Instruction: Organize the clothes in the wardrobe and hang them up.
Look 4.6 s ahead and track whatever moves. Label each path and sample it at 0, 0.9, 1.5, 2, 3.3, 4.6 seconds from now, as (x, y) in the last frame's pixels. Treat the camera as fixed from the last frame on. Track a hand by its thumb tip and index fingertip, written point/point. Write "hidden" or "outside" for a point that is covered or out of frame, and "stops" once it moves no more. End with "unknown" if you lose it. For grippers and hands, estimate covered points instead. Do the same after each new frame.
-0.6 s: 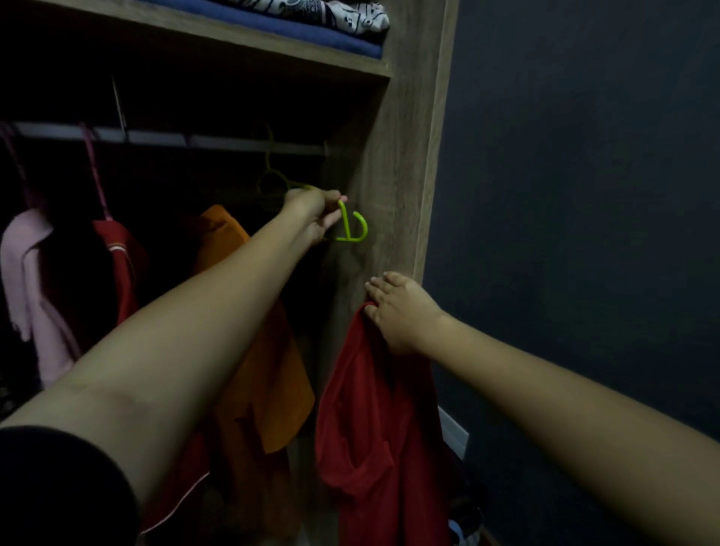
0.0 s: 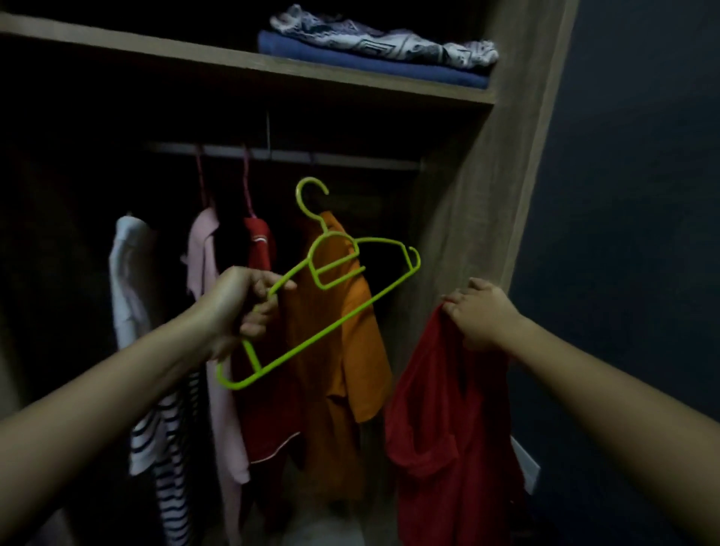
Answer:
lime green plastic hanger: (334, 281) (314, 384) (281, 409) (308, 423) (209, 306) (411, 271)
red polo shirt with yellow trim: (452, 433) outside outside outside outside (390, 442)
left hand: (271, 301)/(295, 291) (221, 374)/(237, 373) (220, 544)/(235, 502) (133, 495)/(156, 460) outside (359, 279)/(341, 291)
right hand: (459, 333)/(441, 300) (299, 357)/(323, 326) (266, 364)/(290, 348) (294, 399)/(321, 376) (349, 294)/(353, 320) (367, 303)/(376, 303)

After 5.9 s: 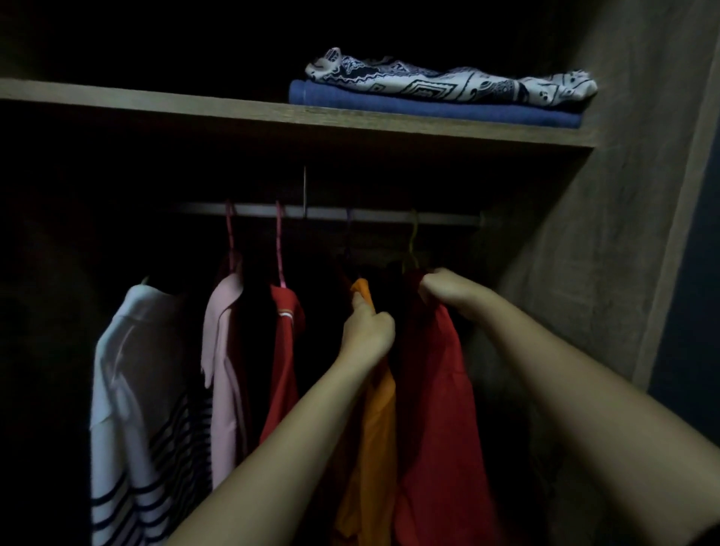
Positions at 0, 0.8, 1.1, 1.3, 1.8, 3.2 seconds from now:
red polo shirt with yellow trim: (441, 428) (416, 441) stops
left hand: (385, 308)/(365, 288) (218, 326)/(192, 303) (163, 348)/(152, 307) (39, 457)/(39, 392) outside outside/(435, 534)
right hand: (418, 290)/(416, 301) (303, 361)/(317, 302) (224, 433)/(236, 345) outside/(119, 502) outside outside

